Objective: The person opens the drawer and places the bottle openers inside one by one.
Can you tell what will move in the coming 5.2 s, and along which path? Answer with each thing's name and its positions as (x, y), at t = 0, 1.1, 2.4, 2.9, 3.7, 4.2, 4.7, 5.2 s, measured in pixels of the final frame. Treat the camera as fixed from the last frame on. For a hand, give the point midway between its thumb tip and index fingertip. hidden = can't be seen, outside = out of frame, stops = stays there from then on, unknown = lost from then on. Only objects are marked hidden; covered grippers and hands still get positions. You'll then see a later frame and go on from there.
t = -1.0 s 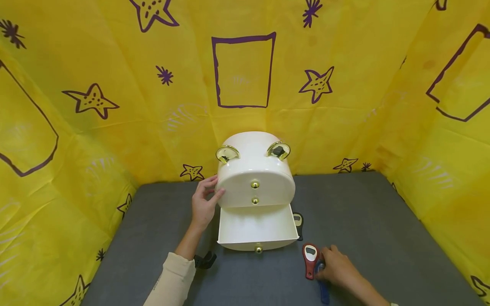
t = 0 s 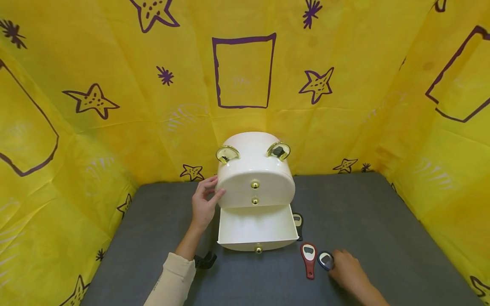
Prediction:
blue bottle opener: (330, 265) (333, 251) (306, 217) (294, 219) (250, 234) stops
right hand: (333, 271) (335, 259) (309, 224) (296, 224) (292, 224) (303, 224) (306, 240) (305, 258)

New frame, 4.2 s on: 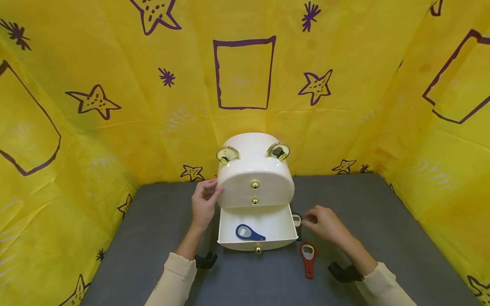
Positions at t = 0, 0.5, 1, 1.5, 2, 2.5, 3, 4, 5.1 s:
red bottle opener: (308, 258) (308, 258) (307, 259) (309, 257) (315, 254) (316, 253) (316, 253) (316, 253) (314, 227)
right hand: (302, 224) (305, 240) (304, 257) (306, 257) (314, 258) (319, 264) (321, 264) (319, 261) (318, 234)

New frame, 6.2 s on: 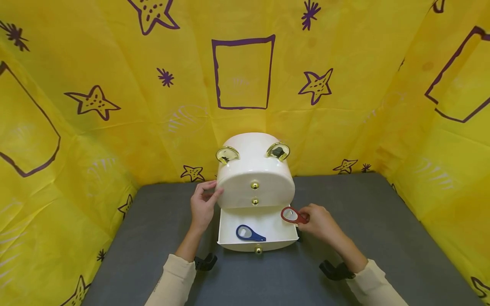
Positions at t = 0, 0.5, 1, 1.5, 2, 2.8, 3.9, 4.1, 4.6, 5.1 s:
red bottle opener: (295, 217) (289, 218) (248, 219) stops
right hand: (298, 224) (294, 225) (289, 221) (299, 217) (301, 216) (299, 223) (298, 232) stops

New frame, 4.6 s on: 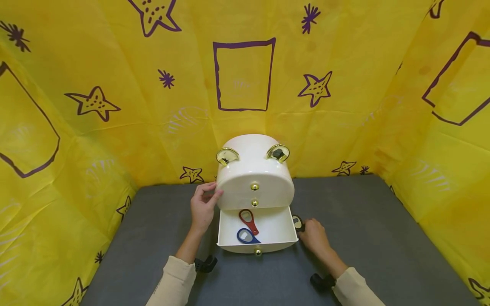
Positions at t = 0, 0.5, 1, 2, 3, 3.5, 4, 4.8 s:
black bottle opener: (299, 225) (300, 226) (302, 222) (300, 216) (287, 219) (280, 222) (265, 225) (265, 225)
right hand: (300, 235) (300, 234) (304, 231) (304, 222) (293, 228) (288, 226) stops

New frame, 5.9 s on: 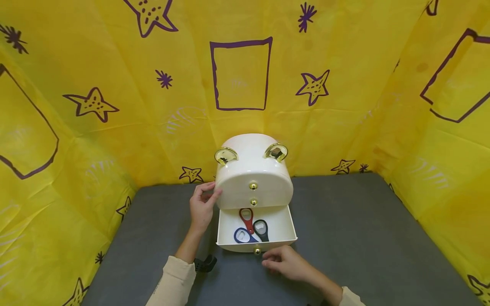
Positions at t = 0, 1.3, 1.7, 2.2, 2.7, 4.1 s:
white drawer with gold knob: (256, 230) (255, 220) (254, 214) stops
right hand: (260, 265) (251, 245) (249, 232) (249, 223) (249, 221) (259, 221)

